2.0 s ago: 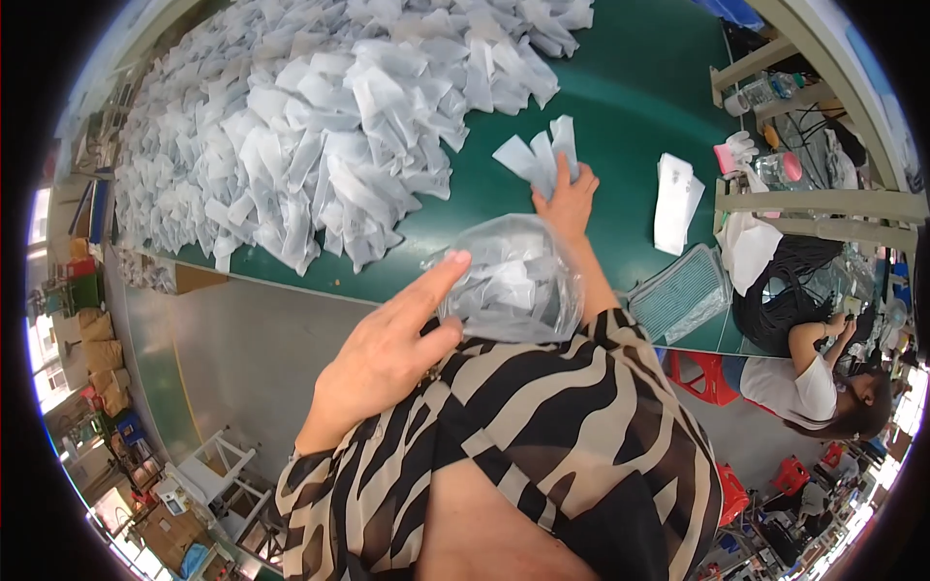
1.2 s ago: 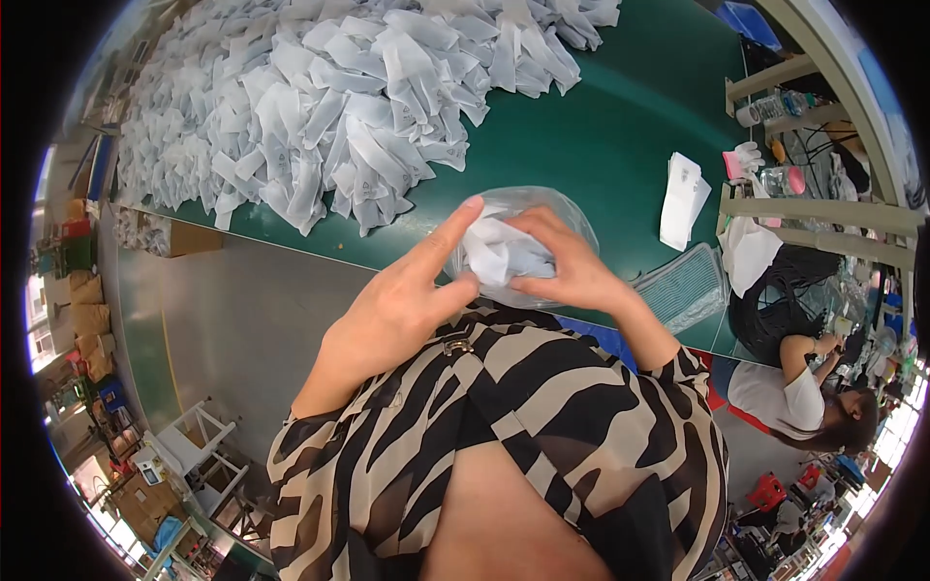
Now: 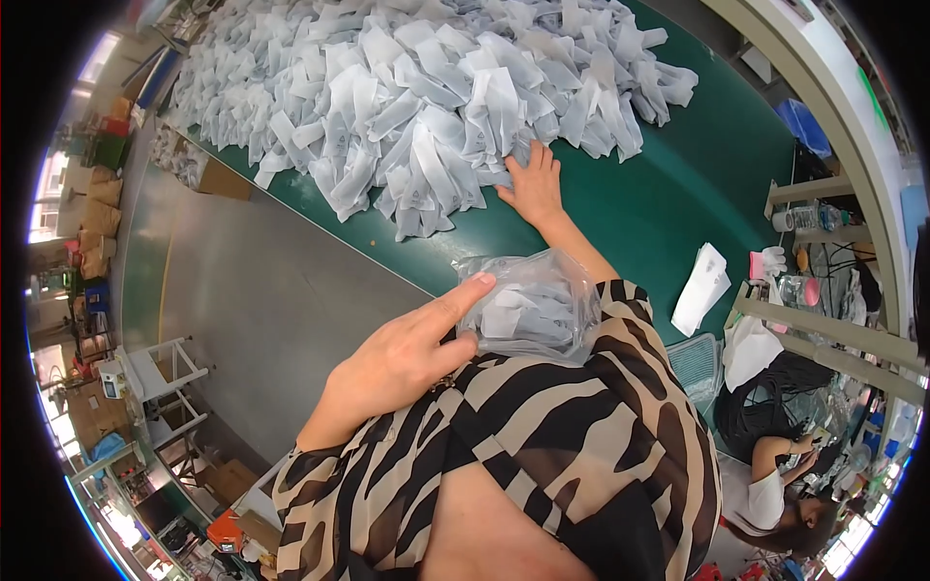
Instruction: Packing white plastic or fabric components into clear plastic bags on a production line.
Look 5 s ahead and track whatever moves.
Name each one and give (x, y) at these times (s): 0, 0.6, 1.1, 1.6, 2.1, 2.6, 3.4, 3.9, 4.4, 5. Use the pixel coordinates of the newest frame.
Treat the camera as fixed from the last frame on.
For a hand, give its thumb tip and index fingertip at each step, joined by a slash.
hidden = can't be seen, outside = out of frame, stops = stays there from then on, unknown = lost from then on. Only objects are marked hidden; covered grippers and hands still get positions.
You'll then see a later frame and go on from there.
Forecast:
clear plastic bag: (529, 305) (540, 303) (548, 308) (539, 292) (552, 328) (534, 289) (539, 297) stops
bunch of white sleeved components: hidden (625, 217) (576, 207) (549, 192) (563, 213) (562, 314) hidden hidden hidden hidden
bunch of white sleeved components: hidden (617, 171) (617, 171) (617, 171) (617, 171) (617, 171) (615, 173) (606, 172) (610, 189) (599, 185)
left hand: (465, 349)/(452, 343) (474, 341)/(467, 337) (471, 347)/(468, 338) (467, 340)/(463, 332) (495, 364)/(496, 343) (480, 327)/(480, 320) (470, 347)/(466, 341) (479, 338)/(478, 332) (482, 346)/(474, 340) (503, 324)/(522, 254)
right hand: (498, 188)/(509, 157) (591, 230)/(619, 229) (579, 246)/(598, 209) (548, 224)/(551, 181) (556, 236)/(560, 197) (560, 366)/(538, 295) (636, 172)/(635, 152) (603, 199)/(630, 187) (517, 197)/(501, 177) (587, 214)/(610, 177)

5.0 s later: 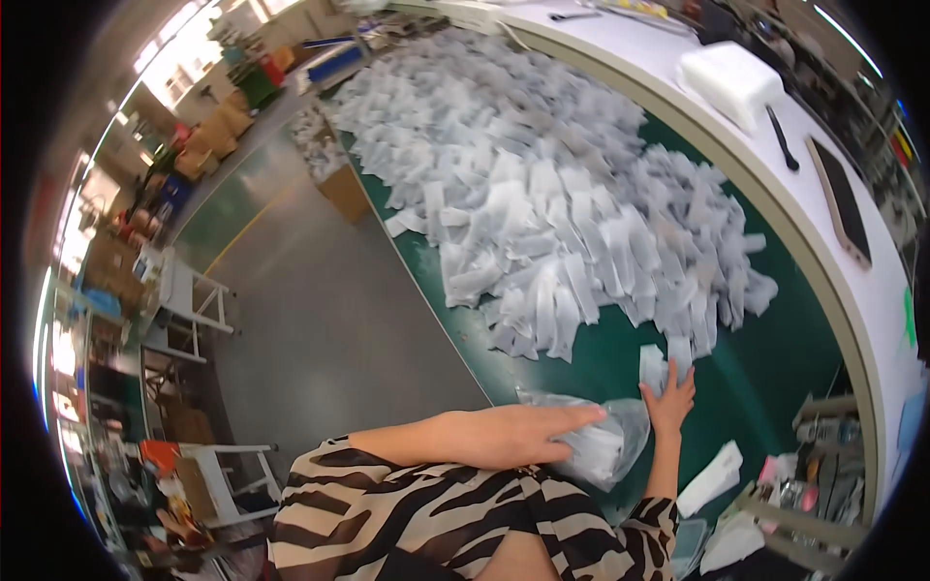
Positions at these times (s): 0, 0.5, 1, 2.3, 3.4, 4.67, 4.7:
bunch of white sleeved components: (664, 366) (650, 379) (591, 446) hidden hidden hidden hidden
bunch of white sleeved components: hidden hidden hidden hidden (687, 315) (660, 403) (660, 403)
left hand: (561, 451)/(595, 406) (556, 456)/(587, 427) (546, 450)/(549, 444) (548, 474)/(560, 451) (508, 444)/(511, 433) stops
right hand: (644, 388)/(675, 361) (638, 401)/(666, 382) (576, 482)/(608, 414) (601, 481)/(614, 457) (658, 326)/(681, 316) (666, 426)/(688, 386) (663, 425)/(683, 383)

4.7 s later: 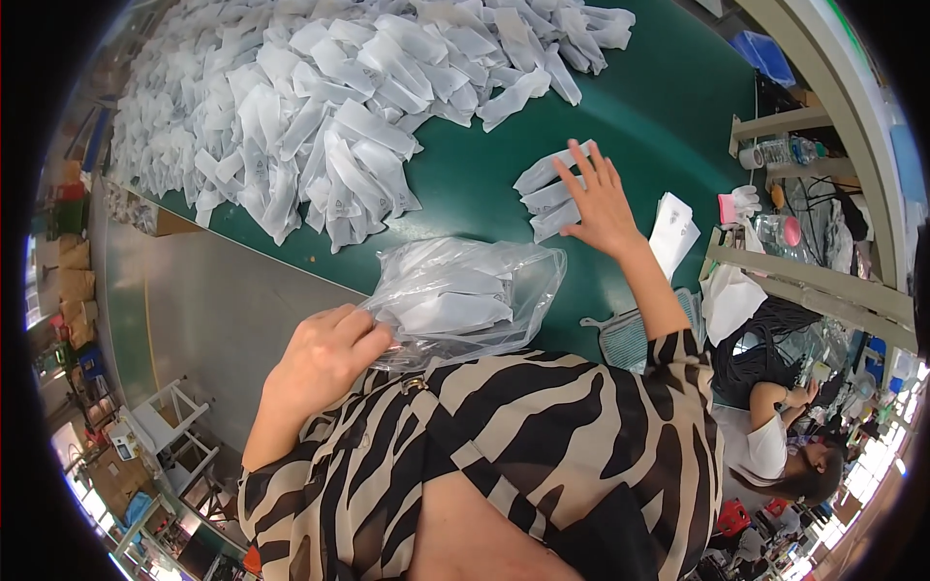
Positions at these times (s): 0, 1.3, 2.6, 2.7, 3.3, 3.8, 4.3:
clear plastic bag: (465, 298) (458, 280) (457, 291) (455, 290) (447, 306) (453, 302) (432, 315)
bunch of white sleeved components: hidden hidden (490, 148) (491, 156) (479, 224) (445, 284) (423, 315)
left hand: (381, 348)/(376, 338) (393, 345)/(377, 334) (395, 348)/(379, 340) (395, 350)/(379, 341) (402, 342)/(389, 333) (398, 348)/(382, 342) (374, 366)/(362, 361)
right hand: (574, 211)/(567, 157) (427, 315)/(409, 259) (494, 173)/(513, 134) (491, 189)/(503, 151) (490, 276)/(491, 206) (482, 331)/(449, 283) (465, 308)/(438, 264)

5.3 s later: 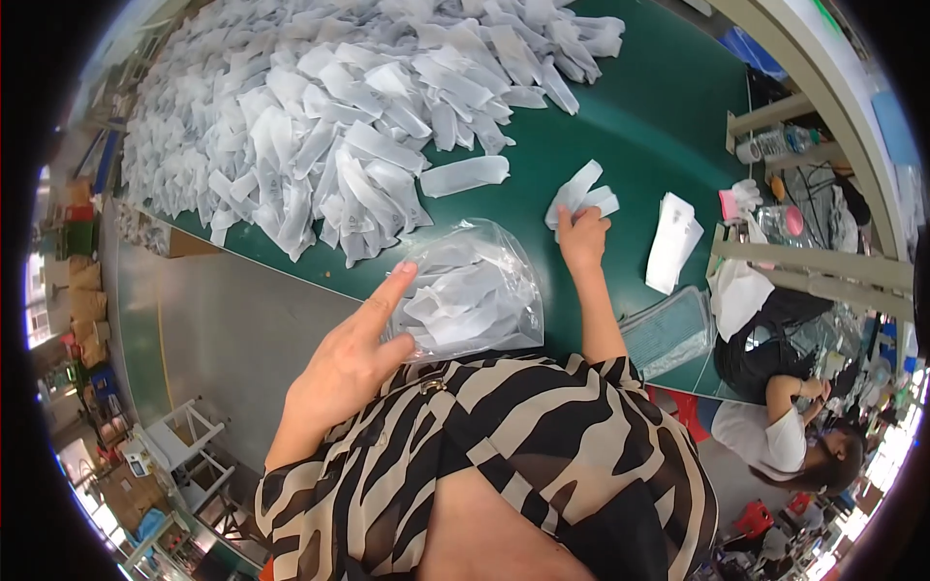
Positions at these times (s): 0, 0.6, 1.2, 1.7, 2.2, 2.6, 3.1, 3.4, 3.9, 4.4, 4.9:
bunch of white sleeved components: (581, 196) (553, 216) hidden hidden hidden hidden hidden hidden hidden hidden hidden
bunch of white sleeved components: hidden hidden hidden (469, 158) (488, 147) (491, 152) (526, 195) (533, 197) (531, 195) (534, 215) (456, 317)
right hand: (561, 212)/(581, 207) (568, 236)/(563, 201) (466, 321)/(448, 278) (473, 177)/(483, 152) (490, 165)/(509, 155) (488, 179)/(504, 164) (536, 216)/(539, 197) (525, 212)/(530, 195) (515, 235)/(547, 197) (535, 265)/(550, 205) (530, 329)/(501, 274)

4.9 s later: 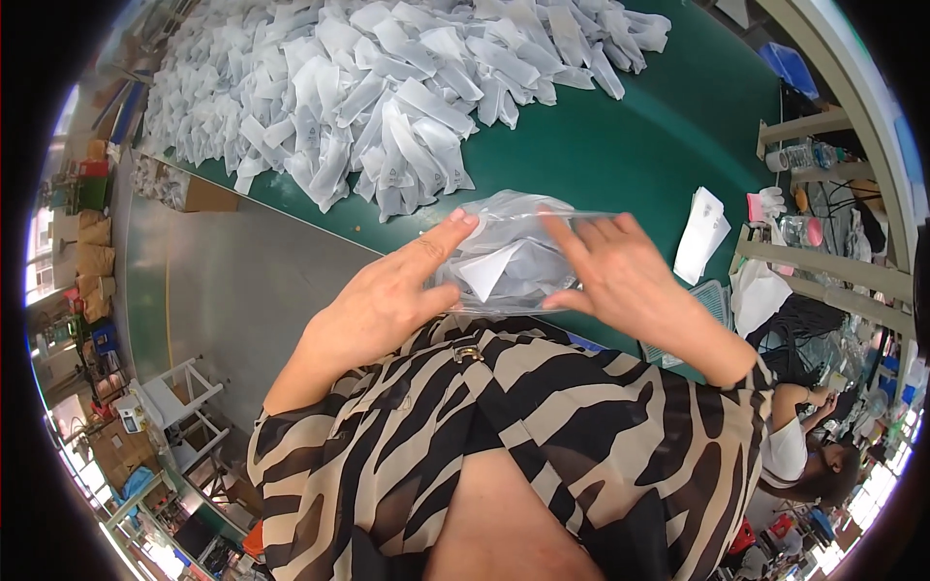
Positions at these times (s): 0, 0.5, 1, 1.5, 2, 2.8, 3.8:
clear plastic bag: (511, 254) (525, 261) (537, 260) (552, 267) (538, 286) (519, 302) (521, 291)
bunch of white sleeved components: (506, 267) (536, 282) hidden hidden hidden hidden hidden
left hand: (443, 304)/(434, 294) (462, 315)/(474, 289) (521, 288)/(532, 268) (562, 299)/(573, 251) (547, 357)/(542, 340) (535, 381)/(534, 363) (560, 302)/(560, 275)
right hand: (574, 291)/(553, 230) (612, 299)/(614, 291) (624, 318)/(625, 307) (620, 322)/(627, 314) (595, 157)/(568, 135) (473, 260)/(467, 249) (581, 276)/(570, 254)

